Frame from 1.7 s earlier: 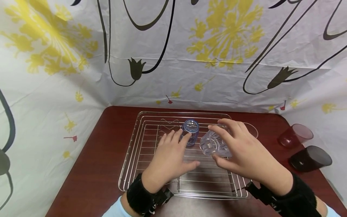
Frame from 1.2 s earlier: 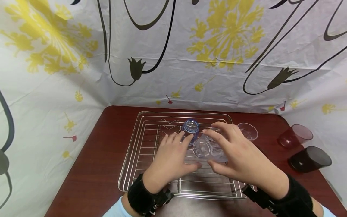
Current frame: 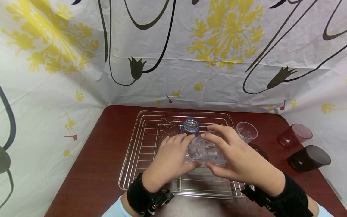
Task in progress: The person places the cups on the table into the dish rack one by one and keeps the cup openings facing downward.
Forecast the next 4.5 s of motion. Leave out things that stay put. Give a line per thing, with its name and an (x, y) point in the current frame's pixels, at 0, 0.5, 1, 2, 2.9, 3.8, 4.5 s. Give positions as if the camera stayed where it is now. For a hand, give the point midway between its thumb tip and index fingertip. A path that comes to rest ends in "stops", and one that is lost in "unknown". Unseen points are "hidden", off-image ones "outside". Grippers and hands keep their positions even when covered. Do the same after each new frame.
clear faceted cup: (206, 149) (207, 149) (204, 147) (202, 147) (200, 147) (206, 138) (212, 137)
left hand: (200, 151) (196, 153) (194, 148) (209, 145) (208, 147) (215, 135) (221, 133)
right hand: (206, 151) (210, 150) (210, 149) (207, 147) (223, 140) (229, 137) (232, 137)

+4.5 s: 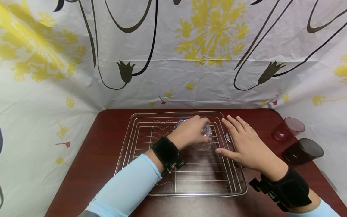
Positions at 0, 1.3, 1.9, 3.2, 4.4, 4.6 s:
left hand: (212, 131) (217, 129) (217, 125) (182, 134) (166, 147) (167, 150)

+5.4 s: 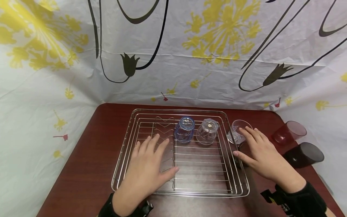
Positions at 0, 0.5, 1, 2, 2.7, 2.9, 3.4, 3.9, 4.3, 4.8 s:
dark gray faceted cup: (245, 150) (245, 150) (245, 150) (245, 150) (244, 153) (244, 153) (250, 153) (258, 155) (260, 153) (252, 149)
right hand: (240, 141) (247, 144) (247, 147) (240, 150) (241, 151) (241, 152) (247, 151) (255, 150) (256, 147) (248, 144)

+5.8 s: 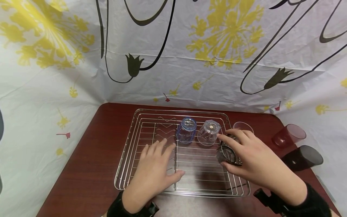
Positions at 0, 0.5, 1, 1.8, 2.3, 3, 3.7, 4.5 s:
dark gray faceted cup: (229, 153) (217, 156) (208, 155) (192, 158) (189, 162) (189, 166) (189, 164) (185, 162)
left hand: (181, 159) (183, 160) (185, 161) (187, 163) (189, 166) (188, 166) (186, 166) (189, 162)
right hand: (222, 150) (211, 155) (201, 155) (186, 160) (184, 166) (185, 171) (191, 168) (192, 164)

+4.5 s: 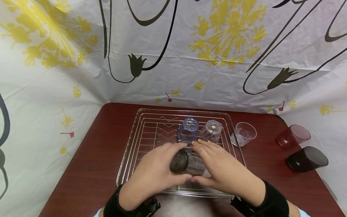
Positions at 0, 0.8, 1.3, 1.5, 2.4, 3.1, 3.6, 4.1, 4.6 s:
dark gray faceted cup: (187, 162) (190, 159) (194, 155) (195, 151) (195, 150) (195, 149) (195, 149) (191, 151) (191, 151)
left hand: (190, 162) (197, 157) (202, 152) (202, 150) (200, 150) (200, 149) (201, 149) (199, 143) (191, 142)
right hand: (194, 163) (201, 160) (216, 146) (218, 145) (221, 146) (222, 147) unknown

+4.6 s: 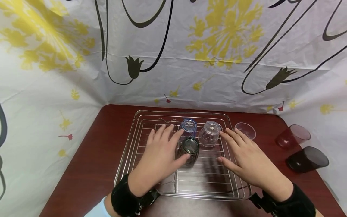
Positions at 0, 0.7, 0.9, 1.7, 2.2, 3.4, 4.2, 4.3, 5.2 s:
clear round-rimmed cup: (245, 131) (245, 131) (245, 131) (245, 131) (245, 131) (245, 131) (235, 134) (235, 133) (244, 139)
left hand: (188, 143) (184, 153) (184, 154) (183, 158) (183, 160) (181, 162) (180, 163) unknown
right hand: (221, 146) (225, 147) (227, 147) (239, 140) (244, 136) (243, 131) (241, 130) (241, 130) (249, 133)

